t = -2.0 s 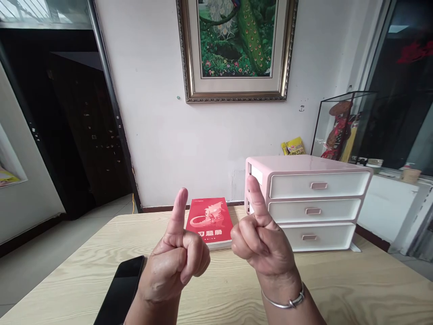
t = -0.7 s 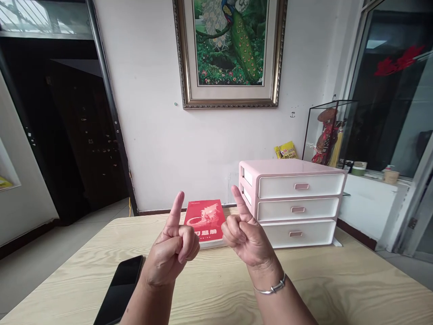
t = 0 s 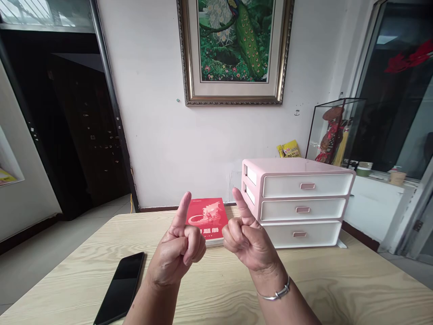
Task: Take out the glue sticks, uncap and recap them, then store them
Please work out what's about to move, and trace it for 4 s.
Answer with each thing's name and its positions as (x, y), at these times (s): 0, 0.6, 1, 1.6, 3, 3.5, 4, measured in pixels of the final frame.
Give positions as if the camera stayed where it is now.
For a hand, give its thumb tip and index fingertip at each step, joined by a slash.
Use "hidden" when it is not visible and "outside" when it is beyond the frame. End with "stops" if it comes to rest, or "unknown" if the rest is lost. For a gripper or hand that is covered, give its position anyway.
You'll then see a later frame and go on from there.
left hand: (194, 241)/(188, 194) (194, 239)/(186, 193) (181, 243)/(165, 190) (172, 250)/(156, 191) (172, 250)/(157, 193) (206, 234)/(209, 227) (219, 274)/(218, 284)
right hand: (235, 228)/(233, 190) (234, 229)/(233, 190) (252, 227)/(256, 184) (259, 225)/(262, 181) (258, 227)/(259, 183) (221, 234)/(215, 219) unknown

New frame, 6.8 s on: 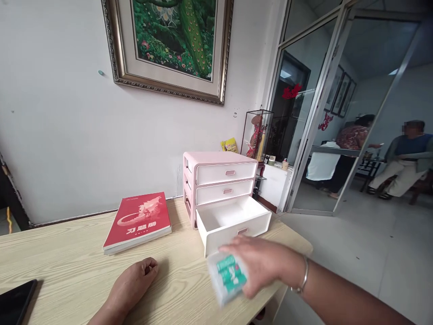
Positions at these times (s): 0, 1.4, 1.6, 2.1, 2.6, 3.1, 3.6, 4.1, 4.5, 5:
clear plastic hinged box: hidden (224, 286) (221, 288) (200, 276) (201, 271) (201, 272) (197, 270) (198, 272) (202, 277) (206, 275)
green and white glue stick: hidden (218, 275) (218, 276) (199, 265) (199, 263) (199, 264) (196, 264) (198, 267) (200, 269) (200, 271)
green and white glue stick: hidden (221, 286) (219, 288) (199, 274) (200, 271) (199, 271) (199, 272) (198, 272) (198, 273) hidden
green and white glue stick: hidden (223, 299) (222, 300) (200, 283) (201, 279) (202, 280) (201, 281) (201, 282) (201, 283) hidden
left hand: (157, 266)/(155, 275) (168, 270)/(172, 264) (198, 299)/(199, 272) (192, 298)/(194, 278) (194, 290)/(195, 273) (187, 290)/(195, 278) (197, 289)/(200, 272) (199, 289)/(202, 269) (185, 303)/(191, 262) (197, 299)/(200, 262)

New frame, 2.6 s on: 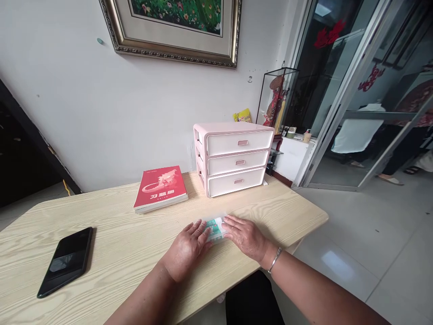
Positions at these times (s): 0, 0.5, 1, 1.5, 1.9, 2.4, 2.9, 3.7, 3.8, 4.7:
clear plastic hinged box: (215, 229) (215, 230) (212, 228) (213, 230) (216, 233) (220, 232) (209, 235) (218, 235) (218, 236) (214, 239)
green and white glue stick: (213, 223) (213, 223) (211, 223) (212, 226) (214, 227) (214, 229) (213, 229) (212, 230) stops
green and white glue stick: (214, 229) (215, 230) (216, 231) (216, 233) (217, 234) hidden hidden (214, 237) (215, 238) (212, 243)
green and white glue stick: (216, 236) (216, 236) (217, 238) (217, 239) (217, 240) hidden hidden (216, 243) (217, 244) (214, 251)
left hand: (209, 242)/(210, 231) (204, 242)/(210, 234) (212, 242)/(215, 230) (214, 243)/(216, 228) (203, 251)/(206, 222) (212, 249)/(214, 223) (212, 246)/(209, 223) (212, 253)/(210, 226) (212, 253)/(210, 226) (200, 216)/(200, 213)
right hand: (226, 235)/(220, 228) (227, 233)/(221, 225) (228, 233)/(220, 228) (228, 232)/(220, 228) (228, 232)/(222, 226) (223, 240)/(217, 230) (217, 235)/(211, 224) (235, 233)/(233, 218) (233, 241)/(232, 220) (223, 243)/(216, 235)

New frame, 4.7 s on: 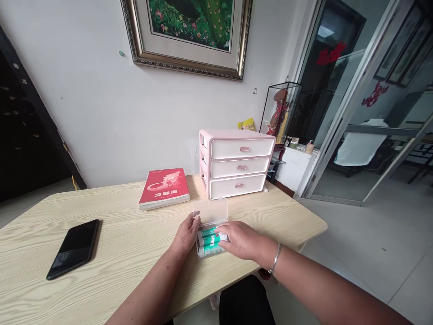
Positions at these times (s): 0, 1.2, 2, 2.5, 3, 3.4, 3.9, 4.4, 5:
clear plastic hinged box: (212, 239) (202, 243) (200, 246) (199, 247) (199, 248) (208, 245) (203, 247) stops
green and white glue stick: (210, 232) (211, 232) (211, 235) (211, 235) (211, 233) (212, 232) (210, 232) (191, 223) (181, 226)
green and white glue stick: (211, 240) (211, 240) (211, 240) (211, 240) (211, 240) (211, 240) (211, 240) (211, 238) (204, 222)
small white glue stick cap: hidden (219, 231) (219, 233) (219, 233) (218, 230) (220, 229) (213, 226) (192, 219) (178, 214)
left hand: (201, 216)/(201, 213) (198, 220)/(201, 221) (199, 221)/(201, 225) (198, 221)/(200, 223) (193, 230)/(193, 221) (205, 245)/(209, 231) (210, 239)/(211, 228) (197, 225)/(197, 212) (191, 218)/(189, 224)
right hand: (221, 243)/(214, 234) (219, 245)/(216, 226) (218, 243)/(217, 231) (218, 244)/(215, 228) (222, 240)/(216, 222) (223, 238)/(217, 222) (214, 226)/(207, 212) (220, 236)/(219, 237) (207, 228)/(208, 229)

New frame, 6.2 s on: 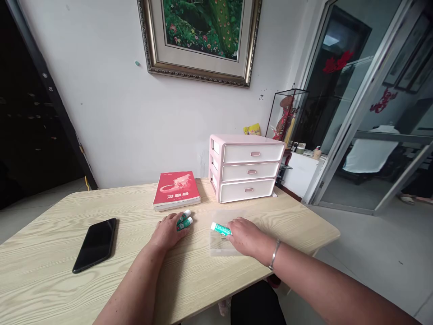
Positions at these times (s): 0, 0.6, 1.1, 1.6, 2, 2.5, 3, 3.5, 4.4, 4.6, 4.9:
clear plastic hinged box: (225, 242) (225, 242) (251, 222) stops
green and white glue stick: (222, 229) (177, 242) (185, 233) (184, 235) (186, 234) (181, 247) (181, 247) (185, 238) (200, 229) stops
left hand: (187, 227)/(184, 213) (186, 225)/(189, 217) (182, 242)/(188, 221) (182, 220)/(183, 216) (182, 222)/(185, 216) (186, 219)/(186, 219) (183, 215)/(184, 215) (181, 216)/(180, 219) (190, 218)/(193, 212) (195, 219)/(196, 214) (197, 216)/(195, 223)
right hand: (228, 237)/(230, 235) (188, 244)/(189, 242) (234, 236)/(226, 234) (197, 209)/(194, 208) (193, 211)/(192, 216) (193, 211)/(191, 214) (177, 225)/(181, 226) (180, 242)/(186, 237) (194, 204)/(193, 210) (196, 205)/(193, 212) (198, 209)/(193, 209)

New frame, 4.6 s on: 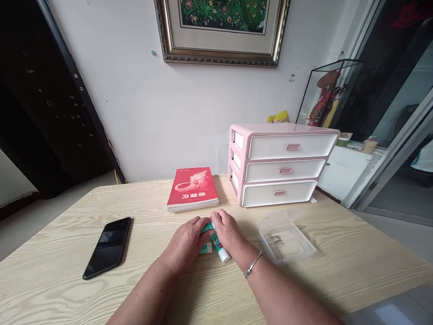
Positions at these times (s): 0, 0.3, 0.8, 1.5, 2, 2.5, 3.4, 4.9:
green and white glue stick: (208, 227) (206, 229) (203, 237) (209, 232) (207, 231) (195, 216) (193, 218) (190, 223)
green and white glue stick: (204, 248) (204, 248) (204, 248) (204, 248) (204, 248) (204, 248) (193, 241) (213, 239)
small white glue stick cap: hidden hidden hidden (215, 228) (215, 228) (226, 215) (223, 222) hidden
left hand: (212, 230)/(214, 222) (214, 228)/(213, 235) (209, 225)/(205, 239) (217, 232)/(216, 236) (212, 234)/(213, 231) (199, 218)/(201, 225) (194, 222)/(197, 214) (217, 241)/(216, 239)
right hand: (214, 212)/(210, 219) (216, 216)/(211, 216) (216, 218)/(209, 220) (218, 217)/(214, 222) (215, 214)/(209, 218) (227, 205)/(220, 204) (223, 226)/(220, 217) (218, 220)/(208, 219)

